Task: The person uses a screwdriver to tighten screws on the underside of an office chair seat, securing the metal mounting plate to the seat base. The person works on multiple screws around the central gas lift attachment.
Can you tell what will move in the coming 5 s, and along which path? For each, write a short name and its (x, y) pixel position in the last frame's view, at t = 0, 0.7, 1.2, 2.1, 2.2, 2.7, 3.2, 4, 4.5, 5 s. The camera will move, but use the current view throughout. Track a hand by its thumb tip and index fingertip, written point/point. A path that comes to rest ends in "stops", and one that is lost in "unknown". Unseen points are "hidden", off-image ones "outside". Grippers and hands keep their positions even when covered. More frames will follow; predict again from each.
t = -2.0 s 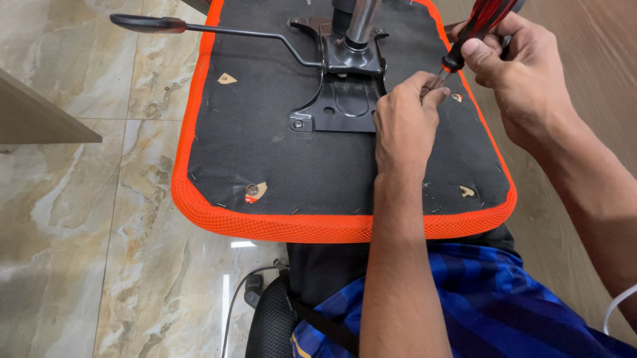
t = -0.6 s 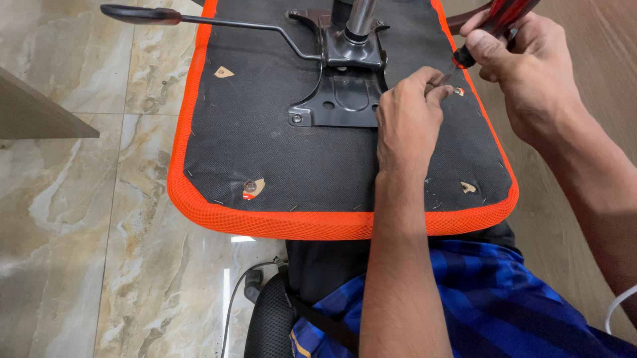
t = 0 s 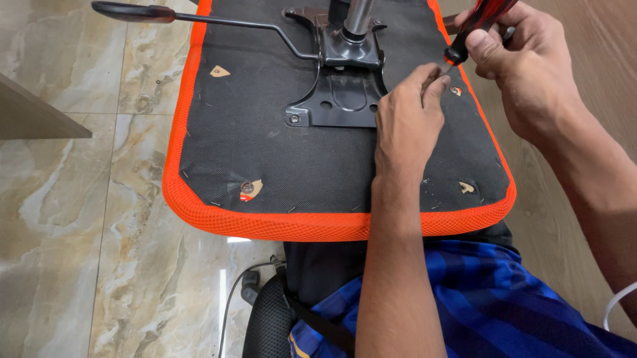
red and black screwdriver: (460, 49) (457, 47) (457, 48) (468, 48) (460, 46) (462, 45) (461, 46) (457, 47) (388, 52) (390, 54)
left hand: (442, 79)/(437, 71) (434, 81)/(433, 75) (438, 76)/(437, 67) (442, 82)/(442, 72) (440, 83)/(436, 77) (440, 79)/(436, 74) (439, 79)/(440, 73) (435, 80)/(434, 67) (391, 85)/(391, 71) (390, 87)/(389, 73)
right hand: (467, 39)/(462, 26) (470, 37)/(476, 35) (466, 40)/(462, 30) (481, 36)/(478, 28) (470, 25)/(484, 17) (464, 32)/(464, 22) (466, 26)/(483, 22) (495, 23)/(486, 26) (412, 119)/(423, 117) (413, 121)/(423, 109)

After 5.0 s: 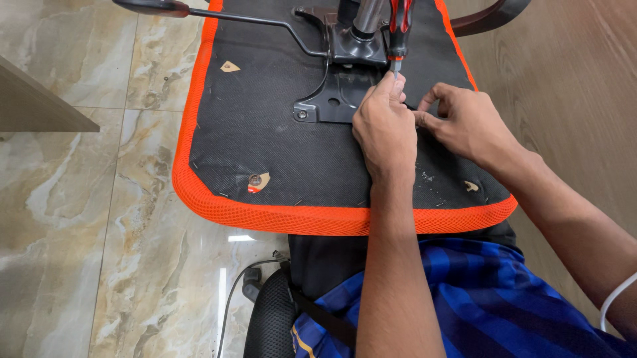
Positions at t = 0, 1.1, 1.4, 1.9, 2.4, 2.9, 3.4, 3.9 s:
red and black screwdriver: (397, 52) (395, 51) (396, 51) (409, 55) (416, 66) stops
left hand: (396, 85)/(396, 70) (396, 83)/(394, 70) (395, 86)/(393, 68) (397, 99)/(396, 80) (403, 104)/(401, 95) (405, 107)/(398, 92) stops
right hand: (418, 119)/(428, 107) (419, 123)/(415, 100) (417, 125)/(414, 114) (421, 124)/(413, 108) (422, 122)/(415, 102) (417, 120)/(426, 110) (416, 120)/(432, 117) (417, 121)/(421, 110)

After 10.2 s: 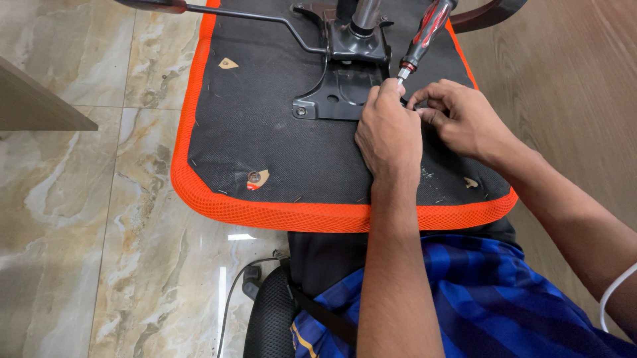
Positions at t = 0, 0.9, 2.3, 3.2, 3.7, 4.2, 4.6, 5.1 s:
red and black screwdriver: (410, 60) (410, 59) (473, 86) (388, 64) (365, 66) (392, 64) (486, 75) (506, 83)
left hand: (410, 105)/(397, 86) (404, 101)/(396, 88) (480, 100)/(459, 112) (394, 82)/(393, 89) (373, 83)/(373, 75) (401, 84)/(403, 94) (492, 92)/(485, 110) (507, 102)/(501, 125)
right hand: (419, 115)/(414, 107) (423, 115)/(412, 105) (468, 79)/(469, 96) (399, 94)/(395, 90) (379, 131)/(379, 112) (428, 104)/(419, 85) (503, 114)/(507, 90) (510, 154)/(504, 123)

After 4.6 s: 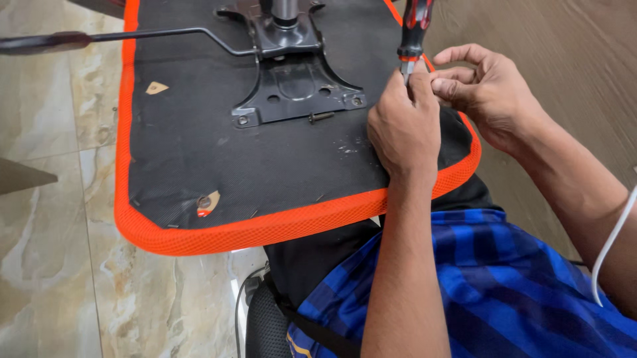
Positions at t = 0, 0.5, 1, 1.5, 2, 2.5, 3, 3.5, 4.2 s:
red and black screwdriver: (410, 48) (432, 52) (425, 55) (417, 56) (411, 54) (408, 55) (415, 56) (410, 57) (410, 59)
left hand: (418, 62)/(420, 82) (436, 70)/(438, 94) (430, 73)/(430, 98) (423, 71)/(423, 98) (419, 69)/(421, 101) (414, 69)/(414, 101) (418, 73)/(416, 102) (413, 71)/(413, 103) (414, 74)/(413, 108)
right hand: (439, 82)/(439, 59) (454, 120)/(444, 92) (457, 120)/(449, 92) (436, 131)/(425, 96) (424, 133)/(425, 111) (440, 144)/(430, 118) (436, 146)/(440, 134) (434, 146)/(436, 134) (431, 146)/(439, 135)

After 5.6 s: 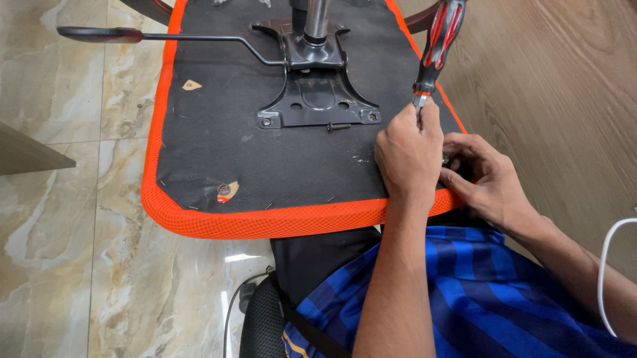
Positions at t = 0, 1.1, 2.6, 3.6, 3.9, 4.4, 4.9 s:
red and black screwdriver: (425, 83) (538, 56) (509, 90) (530, 85) (512, 88) (492, 93) (498, 96)
left hand: (428, 100)/(427, 132) (469, 151)/(450, 148) (457, 141)/(462, 135) (459, 150)/(469, 138) (459, 151)/(466, 134) (451, 157)/(463, 134) (449, 160)/(461, 138)
right hand: (440, 173)/(440, 146) (553, 53)/(538, 63) (509, 90)/(524, 62) (512, 82)/(519, 62) (500, 93)/(509, 69) (491, 103)/(496, 69) (498, 102)/(492, 71)

